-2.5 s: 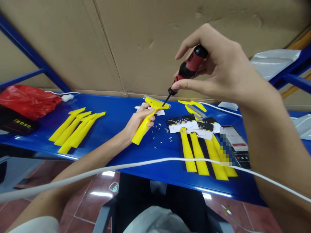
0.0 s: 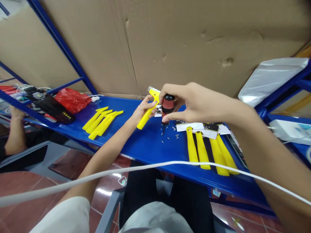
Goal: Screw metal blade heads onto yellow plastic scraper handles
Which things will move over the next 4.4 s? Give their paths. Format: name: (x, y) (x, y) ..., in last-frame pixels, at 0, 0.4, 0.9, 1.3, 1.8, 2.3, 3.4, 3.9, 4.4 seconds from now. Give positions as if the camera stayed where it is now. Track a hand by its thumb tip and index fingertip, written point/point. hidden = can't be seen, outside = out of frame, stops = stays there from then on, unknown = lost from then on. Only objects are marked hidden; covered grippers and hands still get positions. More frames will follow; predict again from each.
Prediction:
red and black screwdriver: (167, 109) (161, 116) (175, 100) (188, 84) (210, 58) (191, 76) (187, 79) (186, 79) hidden
yellow scraper with metal blade: (149, 110) (150, 112) (153, 113) (156, 115) (159, 118) (159, 119) (160, 120) stops
small silver screw: (162, 142) (162, 142) (165, 128) (167, 115) (171, 96) (169, 106) hidden hidden hidden
left hand: (156, 104)/(154, 97) (157, 107)/(155, 100) (161, 107)/(159, 102) (165, 110)/(162, 105) (167, 113)/(167, 110) (167, 114)/(169, 112) (169, 116)/(168, 112) (173, 115)/(168, 112) (171, 114)/(167, 111)
right hand: (164, 122)/(163, 108) (160, 127)/(159, 117) (171, 112)/(173, 98) unknown

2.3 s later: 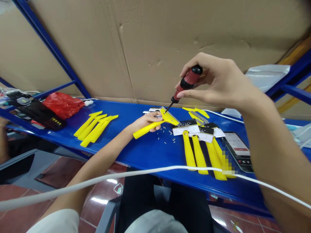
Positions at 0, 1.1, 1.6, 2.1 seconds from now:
right hand: (178, 101)/(182, 82) (174, 103)/(175, 81) (173, 103)/(171, 82) unknown

